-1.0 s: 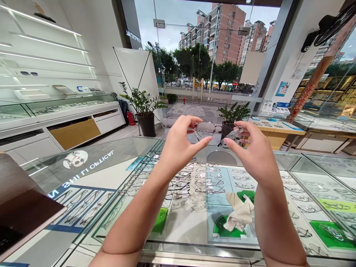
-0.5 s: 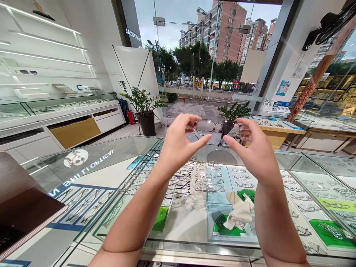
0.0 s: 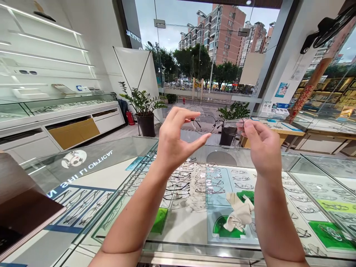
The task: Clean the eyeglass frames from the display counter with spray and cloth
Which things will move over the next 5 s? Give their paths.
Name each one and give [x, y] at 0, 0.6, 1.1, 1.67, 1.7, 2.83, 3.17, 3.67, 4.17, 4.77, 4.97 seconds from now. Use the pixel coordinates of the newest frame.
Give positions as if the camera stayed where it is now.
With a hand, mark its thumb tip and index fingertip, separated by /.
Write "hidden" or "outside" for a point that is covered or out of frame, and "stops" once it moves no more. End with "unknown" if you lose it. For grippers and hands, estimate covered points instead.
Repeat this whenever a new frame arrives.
thin round-rimmed eyeglasses: [217, 123] [218, 126] [219, 132] [222, 147] [222, 148] [213, 136] [214, 147] [212, 156] [211, 160] [209, 167] [209, 167]
left hand: [209, 134]/[201, 117] [210, 135]/[203, 118] [209, 137]/[205, 119] [214, 153]/[218, 137] [214, 154]/[218, 137] [215, 136]/[214, 141] [206, 150]/[207, 151] [206, 153]/[207, 154] unknown
right hand: [245, 122]/[239, 123] [244, 121]/[230, 124] [249, 121]/[236, 122] [223, 146]/[224, 151] [223, 147]/[223, 152] [215, 142]/[212, 139] [231, 134]/[226, 133] [230, 132]/[230, 133] [236, 126]/[245, 140] [256, 200]/[259, 223] [253, 243]/[253, 253]

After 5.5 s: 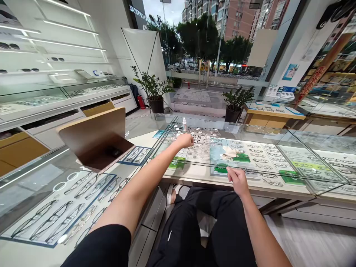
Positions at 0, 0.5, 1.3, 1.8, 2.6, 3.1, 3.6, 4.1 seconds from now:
thin dark-framed eyeglasses with tag: [195, 140] [203, 141] [207, 144] [196, 141] [207, 144] [230, 154] [243, 153] [245, 150]
left hand: [194, 146]/[192, 145] [206, 141]/[205, 144] [206, 145]/[206, 145] [198, 140]/[197, 141] [208, 145]/[206, 146] [231, 157]/[229, 156] [239, 154]/[241, 154] [220, 152]/[222, 153]
right hand: [227, 167]/[232, 181] [211, 144]/[211, 148] [209, 145]/[209, 147] [211, 145]/[211, 149] [215, 144]/[218, 134] [228, 158]/[226, 156] [244, 158]/[241, 156] [243, 152]/[240, 152]

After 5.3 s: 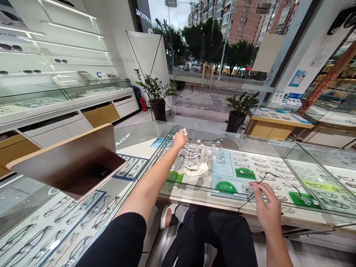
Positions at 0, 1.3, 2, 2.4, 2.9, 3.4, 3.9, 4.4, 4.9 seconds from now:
thin dark-framed eyeglasses with tag: [256, 189] [237, 180] [237, 179] [239, 182] [242, 185] [241, 187] [240, 190] [235, 191] [228, 189]
cream cleaning cloth: [196, 170] [196, 170] [196, 170] [196, 170] [196, 170] [196, 170] [201, 173] [203, 174] [225, 183]
small white spray bottle: [185, 134] [226, 170] [225, 182] [188, 156] [135, 162] [135, 163] [139, 164] stops
left hand: [189, 136]/[186, 134] [233, 164]/[223, 176] [233, 178]/[217, 187] [191, 154]/[191, 161] [140, 162]/[138, 160] [152, 167]/[142, 158] [195, 168]/[194, 168] [199, 162]/[193, 164] [222, 172]/[215, 175]
right hand: [255, 188]/[250, 187] [236, 179]/[229, 182] [238, 174]/[232, 175] [241, 176]/[236, 177] [245, 179]/[241, 179] [244, 181]/[240, 181] [242, 184]/[237, 185] [237, 184]/[231, 185] [227, 186]/[223, 189]

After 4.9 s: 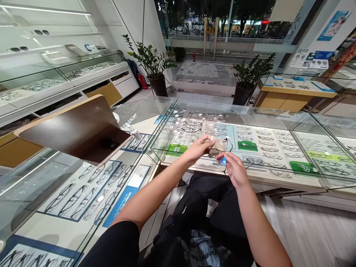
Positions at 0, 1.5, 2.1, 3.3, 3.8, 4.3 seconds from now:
cream cleaning cloth: [217, 147] [222, 154] [223, 154] [204, 165] [215, 172] [218, 173]
left hand: [218, 140]/[212, 144] [221, 146]/[218, 157] [222, 151]/[220, 156] [207, 146]/[206, 155] [218, 160]/[214, 162] [223, 156]/[215, 163]
right hand: [223, 154]/[219, 157] [220, 158]/[215, 163] [222, 159]/[218, 164] [224, 164]/[223, 168] [225, 157]/[220, 156] [220, 152]/[219, 154]

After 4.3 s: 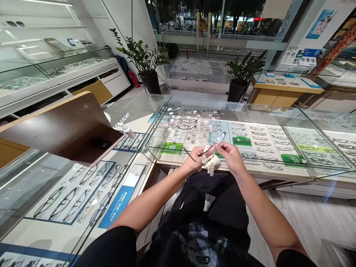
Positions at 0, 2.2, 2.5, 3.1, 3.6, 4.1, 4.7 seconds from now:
thin dark-framed eyeglasses with tag: [215, 145] [221, 155] [238, 140] [226, 144] [222, 148] [220, 152] [221, 154]
cream cleaning cloth: [211, 163] [202, 164] [199, 162] [219, 159] [221, 157] [219, 159] [219, 160]
left hand: [217, 150]/[210, 158] [203, 151]/[202, 159] [201, 151]/[201, 156] [215, 151]/[218, 159] [223, 155]/[225, 156] [219, 151]/[222, 156] [223, 157]/[224, 159]
right hand: [214, 147]/[214, 149] [226, 155]/[224, 157] [238, 143]/[237, 145] [227, 145]/[224, 146] [221, 145]/[220, 145] [221, 148]/[219, 148] [221, 150]/[219, 150]

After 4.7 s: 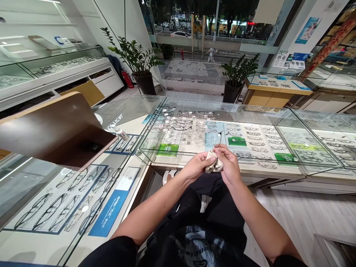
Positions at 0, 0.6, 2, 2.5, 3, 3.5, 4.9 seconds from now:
thin dark-framed eyeglasses with tag: [216, 154] [204, 148] [199, 150] [196, 150] [195, 151] [212, 155] [201, 176]
cream cleaning cloth: [214, 161] [206, 155] [202, 154] [201, 154] [200, 156] [207, 167] [199, 179]
left hand: [217, 158]/[219, 160] [205, 148]/[206, 151] [199, 143]/[200, 144] [193, 140]/[192, 141] [196, 142]/[197, 148] [213, 157]/[208, 162] [208, 168]/[206, 164]
right hand: [215, 151]/[214, 151] [213, 162]/[214, 166] [212, 164]/[217, 170] [216, 167]/[218, 178] [220, 163]/[219, 160] [213, 155]/[212, 156] [209, 180]/[205, 183]

